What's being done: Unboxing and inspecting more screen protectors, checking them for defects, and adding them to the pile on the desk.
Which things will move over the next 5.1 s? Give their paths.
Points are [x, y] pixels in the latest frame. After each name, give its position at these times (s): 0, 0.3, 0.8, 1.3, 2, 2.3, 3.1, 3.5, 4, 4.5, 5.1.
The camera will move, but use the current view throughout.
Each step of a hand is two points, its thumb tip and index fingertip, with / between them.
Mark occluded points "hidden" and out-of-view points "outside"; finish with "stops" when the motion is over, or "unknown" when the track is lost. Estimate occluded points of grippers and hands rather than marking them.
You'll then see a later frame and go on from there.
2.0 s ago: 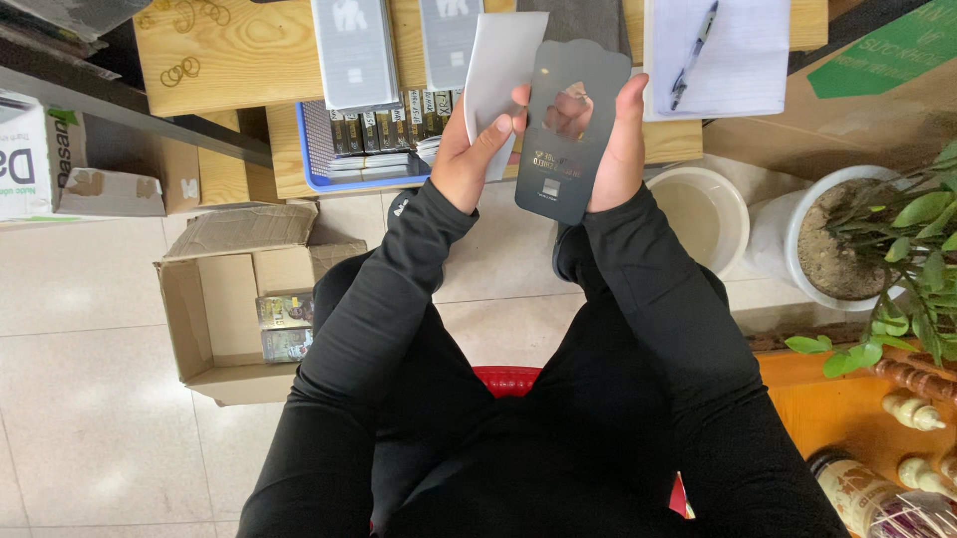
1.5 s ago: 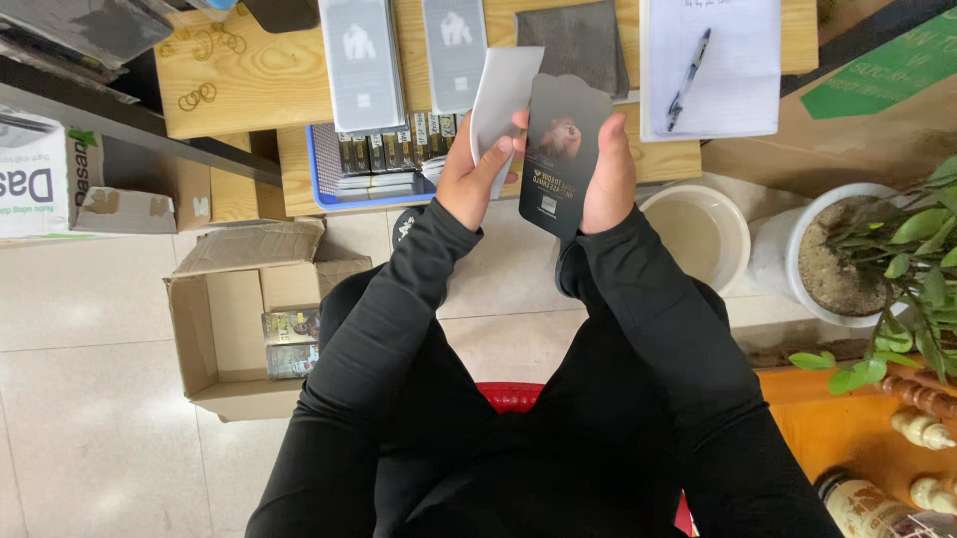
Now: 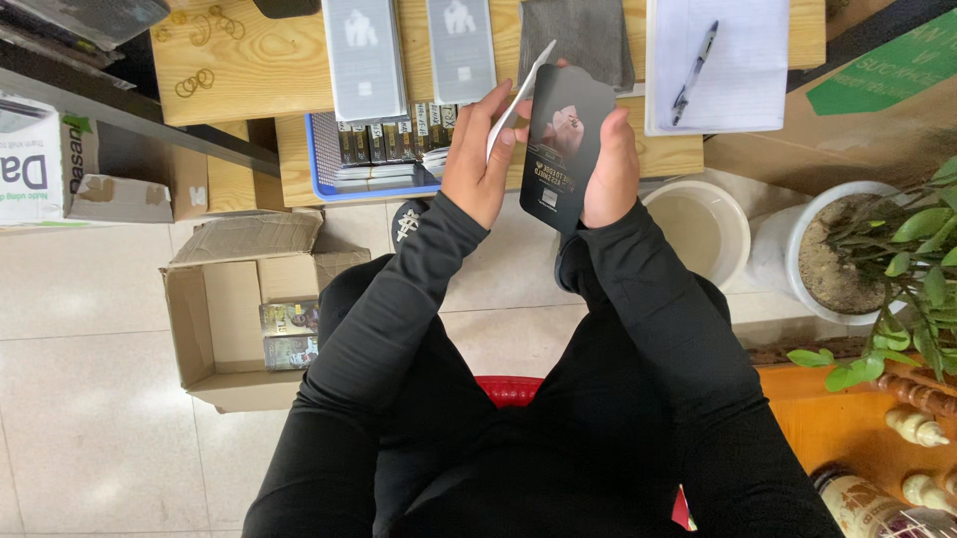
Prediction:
black glass screen protector: [567, 148] [569, 144] [559, 113] [532, 133] [531, 142] [529, 137] [526, 134] [525, 133] [527, 137] [496, 118] [504, 137]
white translucent sleeve: [517, 102] [495, 99] [537, 110] [499, 114] [493, 120] [492, 116] [493, 112] [492, 111] [492, 113] [461, 93] [485, 111]
left hand: [508, 139]/[507, 93] [508, 134]/[514, 99] [548, 172]/[531, 102] [482, 133]/[564, 141] [481, 136]/[563, 139] [478, 131]/[561, 138] [478, 124]/[559, 129] [477, 124]/[559, 131] [478, 128]/[558, 133] [451, 108]/[520, 99] [468, 119]/[526, 111]
right hand: [622, 118]/[556, 77] [641, 95]/[560, 66] [573, 110]/[580, 58] [623, 103]/[591, 54] [645, 115]/[596, 66] [643, 112]/[591, 59] [640, 103]/[584, 54] [637, 102]/[584, 52] [641, 107]/[588, 57] [533, 197]/[521, 116] [517, 197]/[489, 119]

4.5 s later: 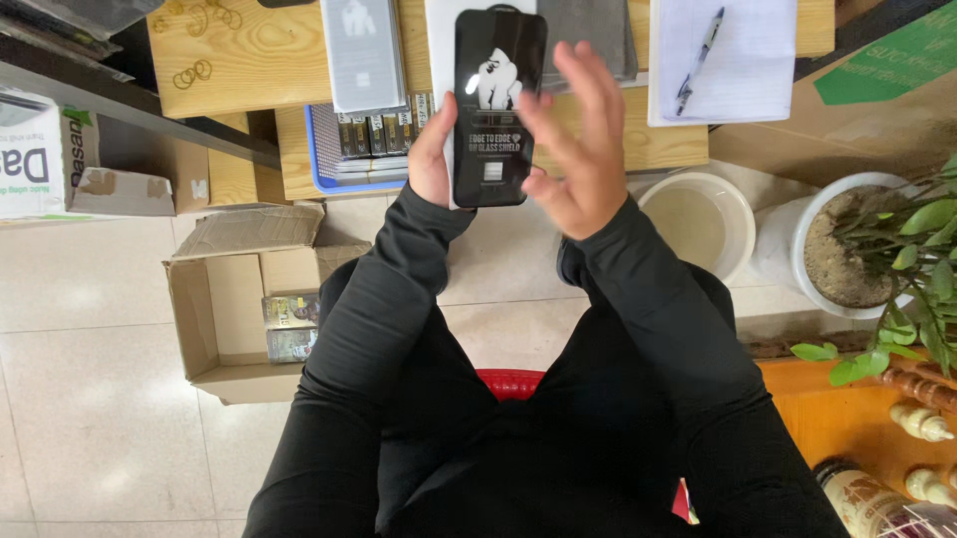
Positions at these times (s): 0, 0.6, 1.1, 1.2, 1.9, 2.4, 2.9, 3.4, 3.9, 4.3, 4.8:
black glass screen protector: [496, 108] [504, 127] [475, 104] [465, 99] [513, 134] [518, 135] [512, 135] [537, 117] [605, 125] [598, 114] [638, 88]
white translucent sleeve: [461, 82] [485, 101] [449, 86] [436, 85] [494, 112] [499, 113] [492, 113] [532, 110] [487, 84] [506, 101] [503, 91]
left hand: [450, 97]/[521, 88] [468, 108]/[527, 101] [432, 82]/[493, 76] [418, 83]/[495, 74] [474, 112]/[535, 166] [489, 118]/[541, 153] [478, 123]/[540, 147] [531, 142]/[534, 88] [486, 113]/[479, 150] [487, 110]/[493, 109] [492, 114]/[488, 119]
right hand: [533, 188]/[521, 105] [517, 188]/[489, 108] [488, 245]/[453, 168] [465, 262]/[424, 198] [516, 192]/[478, 115] [558, 155]/[554, 49] [564, 133]/[568, 36] [538, 105]/[578, 37] [673, 105]/[599, 28] [665, 93]/[596, 30] [712, 70]/[683, 3]

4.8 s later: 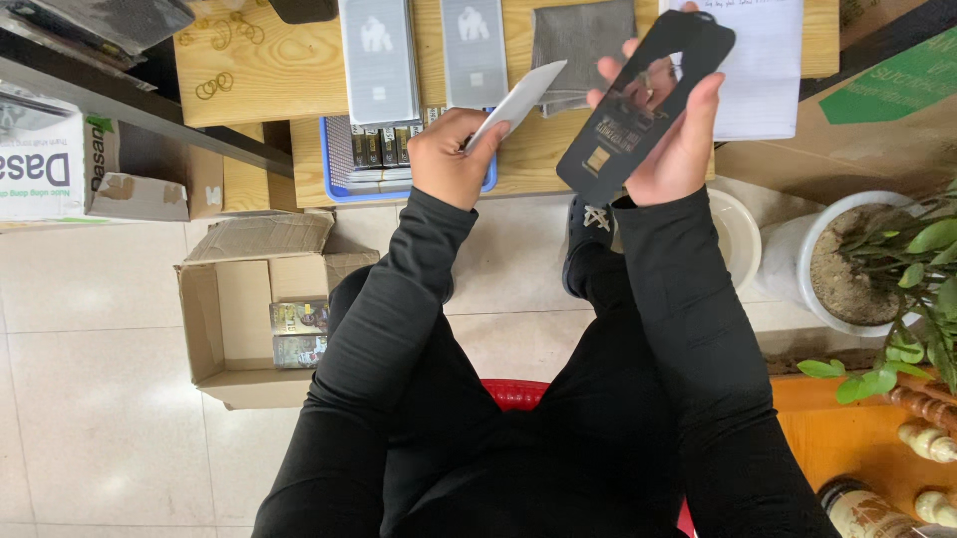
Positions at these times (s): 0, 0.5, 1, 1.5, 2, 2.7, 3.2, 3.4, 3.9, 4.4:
black glass screen protector: [646, 108] [664, 80] [637, 86] [524, 137] [505, 145] [528, 94] [500, 121] [537, 155] [548, 169] [532, 194]
white translucent sleeve: [514, 108] [514, 119] [528, 127] [521, 137] [504, 142] [528, 91] [500, 118] [536, 152] [547, 166] [532, 191]
left hand: [503, 130]/[500, 135] [493, 143]/[501, 131] [504, 148]/[517, 136] [526, 145]/[515, 157] [501, 120]/[499, 106] [478, 111]/[460, 153] [475, 103]/[483, 133] [531, 142]/[522, 154] [547, 162]/[538, 171] [525, 133]/[530, 154]
right hand: [718, 91]/[690, 27] [758, 71]/[735, 32] [681, 88]/[723, 38] [520, 147]/[540, 95] [518, 151]/[551, 88] [510, 158]/[496, 165] [487, 183]/[491, 210] [565, 115]/[547, 150] [603, 105]/[582, 120] [539, 138]/[549, 155]

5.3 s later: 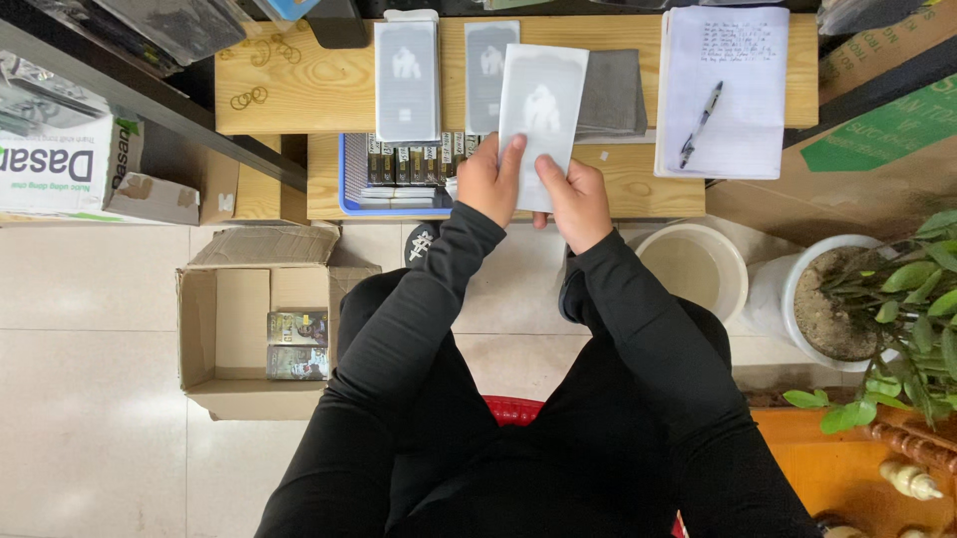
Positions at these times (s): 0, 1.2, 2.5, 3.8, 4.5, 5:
black glass screen protector: [540, 130] [402, 76] [408, 74] [411, 83] stops
white translucent sleeve: [540, 127] [402, 75] [408, 73] [411, 82] stops
black glass screen protector: [486, 76] [486, 76] [486, 76] [498, 86] [506, 179] [491, 201]
white translucent sleeve: [486, 76] [486, 76] [486, 76] [498, 85] [506, 177] [491, 199]
left hand: [518, 146]/[515, 165] [402, 99]/[388, 78] [439, 130]/[403, 102] [495, 133]/[485, 146] [464, 134]/[530, 133] [448, 148]/[549, 170]
right hand: [540, 165]/[531, 190] [601, 131]/[584, 143] [560, 160]/[552, 165] [552, 171]/[550, 168] [517, 225]/[515, 241] [502, 243]/[504, 258]

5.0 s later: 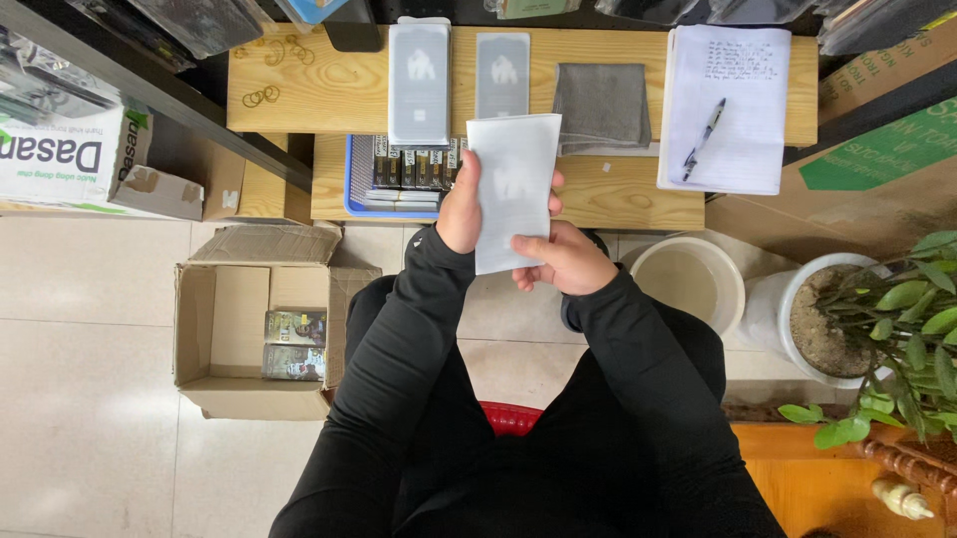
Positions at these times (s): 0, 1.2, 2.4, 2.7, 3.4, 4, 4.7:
black glass screen protector: [511, 194] [602, 201] [566, 225] [549, 230] [514, 204] [500, 186] [516, 200]
white translucent sleeve: [511, 193] [578, 265] [554, 259] [547, 238] [501, 210] [490, 196] [507, 204]
left hand: [462, 149]/[559, 174] [542, 214]/[604, 232] [523, 200]/[540, 194] [510, 172]/[582, 204] [479, 159]/[524, 150] [455, 142]/[526, 148] [484, 157]/[541, 155]
right hand: [509, 245]/[510, 260] [679, 175]/[597, 131] [622, 166]/[574, 147] [610, 174]/[562, 151] [534, 250]/[501, 195] [514, 296]/[477, 246] [558, 244]/[543, 176]

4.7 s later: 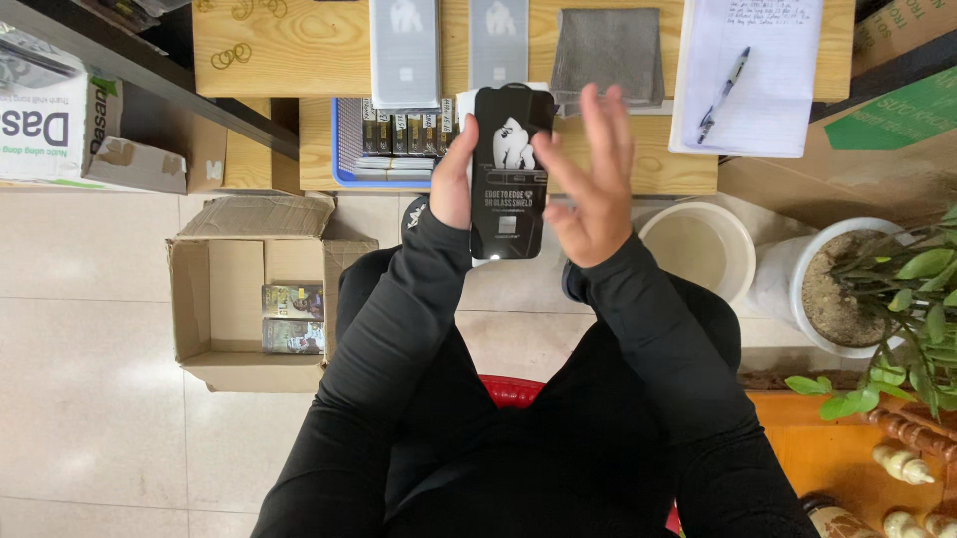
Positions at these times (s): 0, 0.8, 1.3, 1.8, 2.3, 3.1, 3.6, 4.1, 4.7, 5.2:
black glass screen protector: [510, 172] [535, 205] [482, 150] [508, 163] [528, 200] [535, 202] [532, 199] [525, 187] [489, 155] [442, 125]
white translucent sleeve: [499, 176] [526, 202] [478, 163] [504, 171] [521, 196] [529, 201] [526, 196] [519, 188] [486, 149] [446, 128]
left hand: [473, 123]/[538, 119] [517, 156]/[554, 148] [433, 103]/[510, 98] [459, 116]/[517, 117] [514, 157]/[557, 155] [523, 157]/[550, 153] [500, 148]/[557, 139] [488, 134]/[529, 119] [436, 109]/[528, 104] [380, 96]/[443, 59]
right hand: [556, 222]/[540, 144] [576, 198]/[552, 125] [487, 305]/[446, 246] [503, 253]/[467, 199] [573, 184]/[561, 104] [564, 204]/[535, 131] [556, 193]/[542, 112] [578, 176]/[581, 96] [569, 196]/[528, 144] [580, 233]/[501, 213]

